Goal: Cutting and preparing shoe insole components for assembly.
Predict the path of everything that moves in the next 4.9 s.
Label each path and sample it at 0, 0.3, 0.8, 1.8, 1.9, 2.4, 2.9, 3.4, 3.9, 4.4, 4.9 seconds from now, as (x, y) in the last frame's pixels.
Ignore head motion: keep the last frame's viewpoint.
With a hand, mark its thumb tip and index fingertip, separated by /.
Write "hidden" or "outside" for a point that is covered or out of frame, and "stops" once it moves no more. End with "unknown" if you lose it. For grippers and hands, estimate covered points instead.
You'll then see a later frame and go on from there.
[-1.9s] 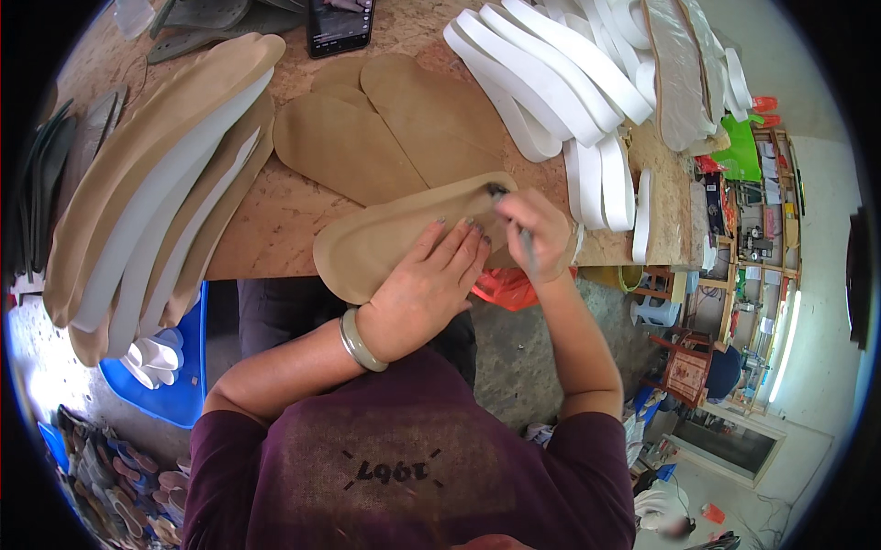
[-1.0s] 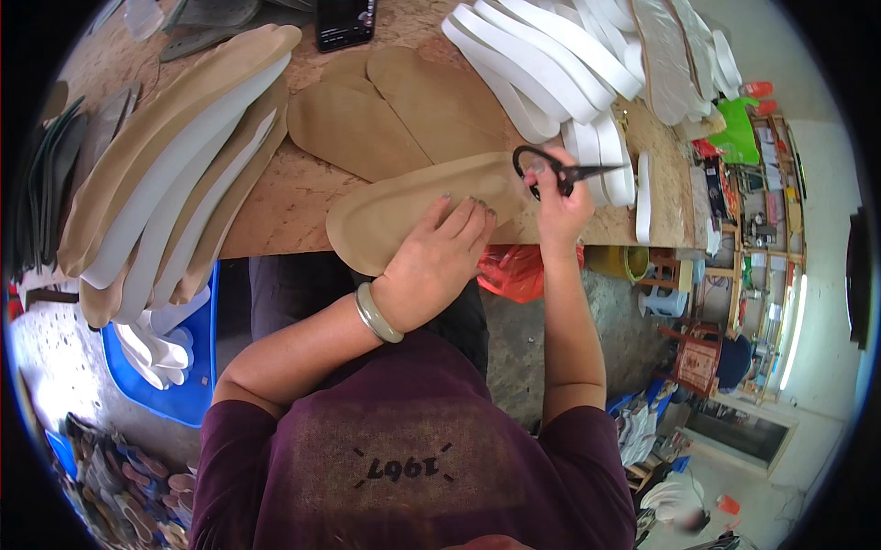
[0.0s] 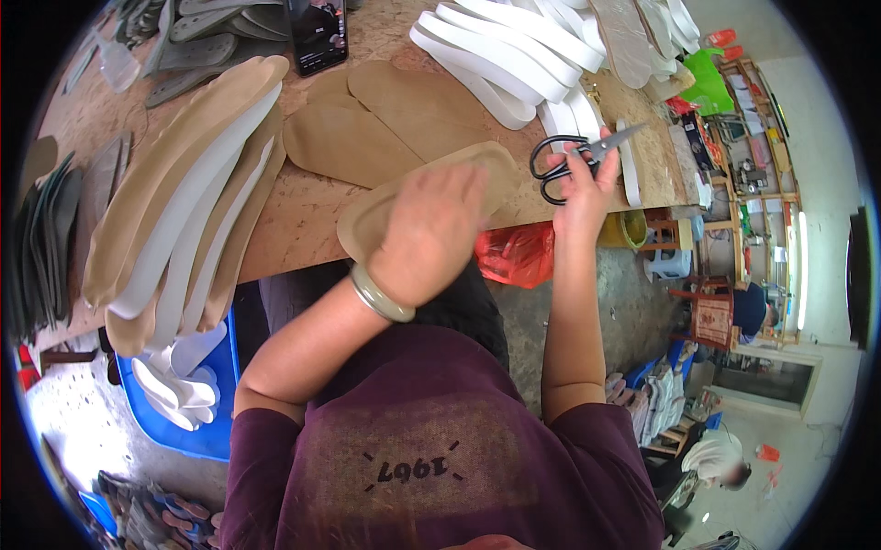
black-handled scissors: (585, 154) (581, 165) (546, 131) (515, 107) (533, 103) (502, 101) (547, 140) (551, 150) (497, 135) (471, 179) (559, 130)
white sole with tan cover: (420, 197) (434, 205) (467, 215) (464, 210) (464, 212) (463, 211) (461, 222) (452, 202) (407, 210) (418, 213) (433, 218)
left hand: (479, 226)/(478, 173) (439, 174)/(425, 165) (450, 209)/(425, 198) (485, 274)/(477, 215) (484, 274)/(477, 214) (484, 271)/(480, 211) (446, 200)/(434, 140) (451, 202)/(453, 148) (452, 257)/(457, 202) unknown
right hand: (569, 152)/(594, 130) (575, 161)/(584, 133) (523, 129)/(528, 103) (504, 110)/(507, 93) (513, 105)/(515, 90) (494, 96)/(504, 82) (535, 139)/(547, 103) (522, 147)/(525, 124) (483, 136)/(481, 120) (482, 166)/(452, 160) (536, 118)/(543, 102)

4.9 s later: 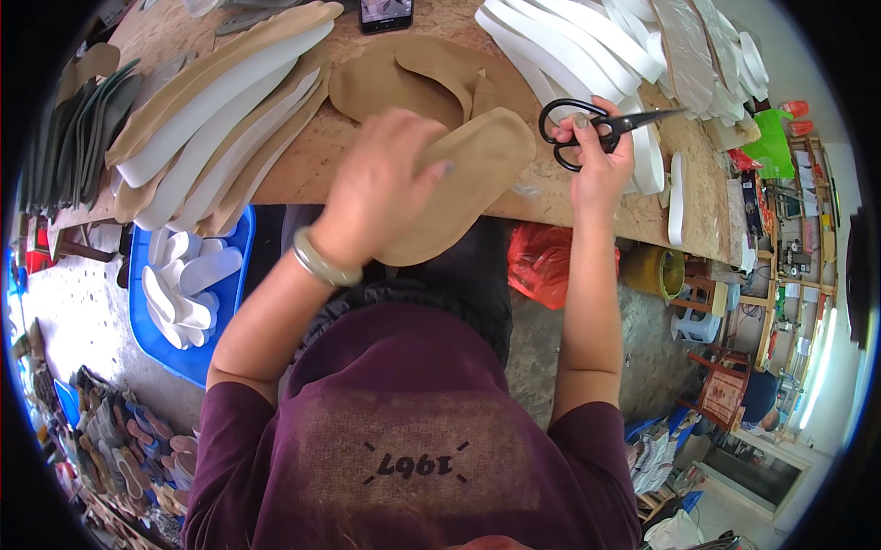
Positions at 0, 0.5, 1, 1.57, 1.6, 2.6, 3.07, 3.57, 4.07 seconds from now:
black-handled scissors: (603, 128) (495, 142) (472, 206) (569, 188) (566, 185) (583, 186) stops
white sole with tan cover: (457, 186) (435, 190) (440, 185) (453, 190) (455, 189) (460, 190) (331, 160) (396, 181) (352, 156)
tan insole-shaped fabric piece: (449, 71) (449, 71) (449, 71) (449, 71) (449, 71) (500, 123) (501, 122) (477, 128) (434, 135)
left hand: (443, 170)/(433, 128) (426, 182)/(395, 179) (427, 181)/(402, 178) (417, 187)/(387, 185) (415, 187)/(385, 185) (402, 196)/(372, 192) (315, 209)/(305, 218) (343, 214)/(330, 224) (310, 210)/(307, 216)
right hand: (585, 116)/(595, 104) (488, 160)/(483, 139) (455, 215)/(454, 195) (565, 186)/(570, 165) (566, 181)/(573, 159) (535, 115)/(534, 90) (515, 107)/(518, 93) (500, 111)/(489, 97) (453, 102)/(433, 97)

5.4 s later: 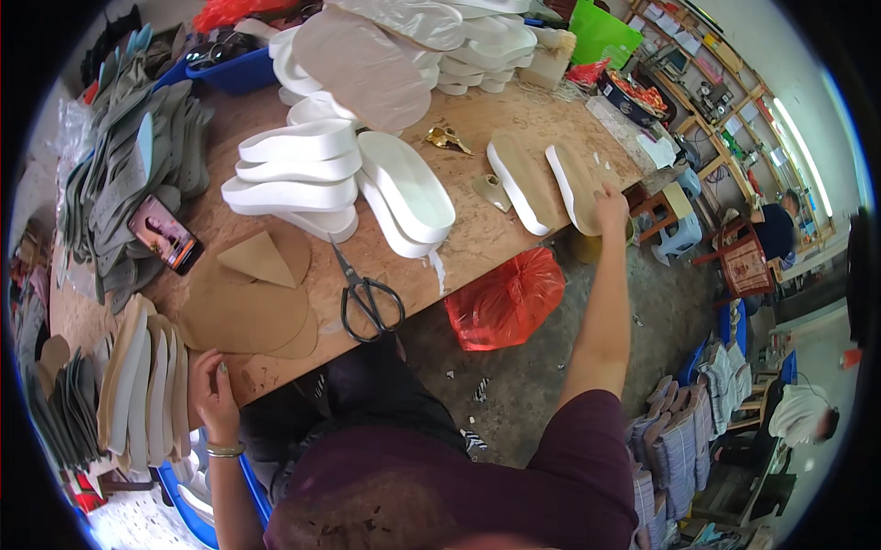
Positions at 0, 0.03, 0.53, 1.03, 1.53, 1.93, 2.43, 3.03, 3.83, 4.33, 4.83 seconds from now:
tan insole-shaped fabric piece: (262, 258) (262, 258) (262, 258) (262, 258) (262, 258) (272, 260) (241, 344) (244, 385) (256, 445) (260, 443) (275, 381)
left hand: (218, 369)/(219, 359) (218, 367)/(218, 357) (217, 362)/(215, 353) (215, 366)/(212, 355) (232, 332)/(226, 320) (259, 332)/(251, 319) (198, 338)/(216, 318) (208, 388)/(221, 370) (169, 444)/(201, 439) (178, 491)/(200, 497) (244, 470)/(238, 464)
right hand: (599, 194)/(605, 183) (593, 191)/(600, 178) (518, 229)/(517, 203) (541, 222)/(535, 201) (308, 278)/(295, 249) (277, 240)/(274, 211) (241, 305)/(227, 290) (211, 215)/(218, 199) (317, 413)/(282, 412) (317, 358)/(303, 350) (311, 273)/(306, 270)

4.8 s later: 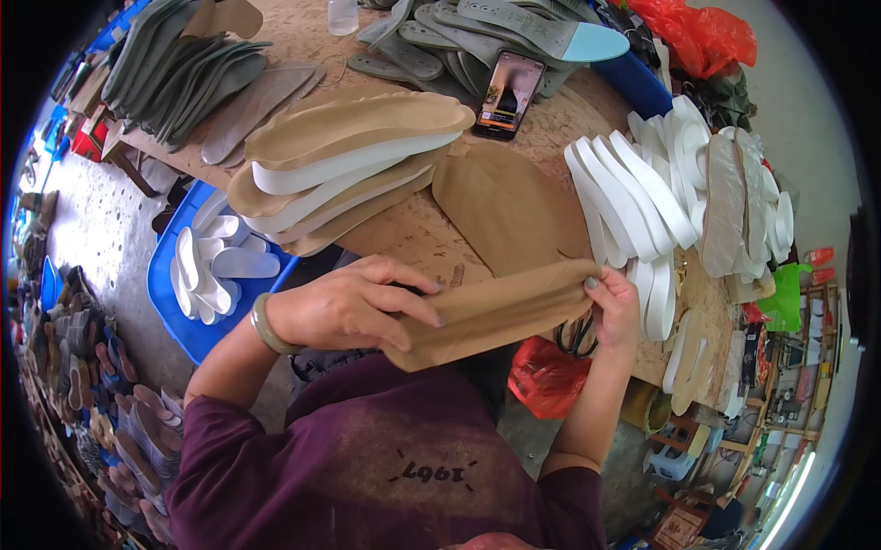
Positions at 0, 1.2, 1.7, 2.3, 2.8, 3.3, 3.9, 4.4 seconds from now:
tan insole-shaped fabric piece: (493, 311) (536, 281) (546, 252) (521, 224) (523, 217) (536, 219) stops
white sole with untrimmed tan cover: (355, 132) (355, 132) (355, 132) (355, 132) (355, 132) (355, 132) (368, 120) (494, 275)
left hand: (391, 350)/(399, 343) (497, 229)/(500, 205) (523, 191)/(529, 167) (512, 295)/(518, 260) (537, 317)/(553, 271) (448, 252)/(468, 192) (324, 169)/(347, 123) (438, 305)/(468, 287)
right hand: (589, 278)/(582, 269) (611, 311)/(614, 300) (601, 284)/(603, 270) (535, 162)/(536, 147) (543, 167)/(547, 150) (511, 128)/(517, 125) (525, 253)/(534, 231) (584, 333)/(598, 318)

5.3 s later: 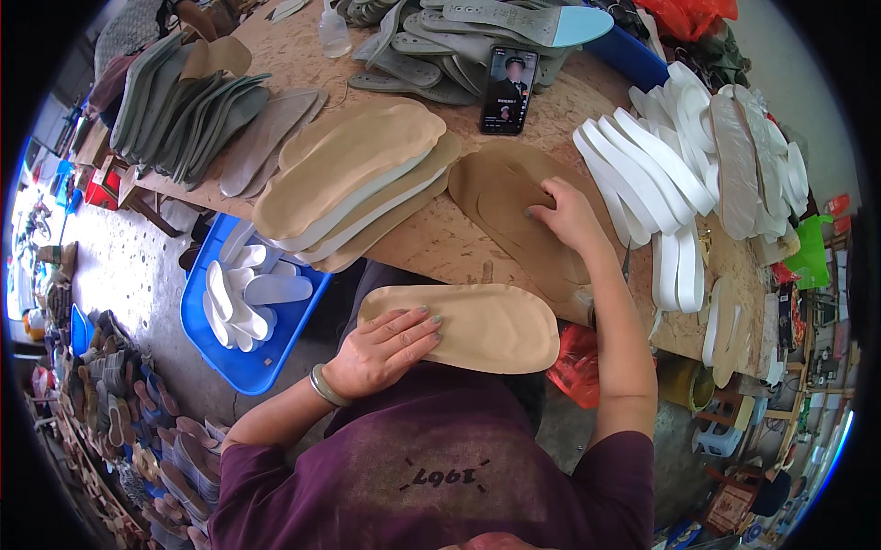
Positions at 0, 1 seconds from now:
black-handled scissors: (624, 271) (616, 291)
tan insole-shaped fabric piece: (530, 213) (548, 186)
white sole with untrimmed tan cover: (461, 327) (490, 277)
left hand: (415, 352)/(433, 335) (488, 341)/(505, 300)
right hand: (529, 215)/(539, 190) (617, 309)/(630, 290)

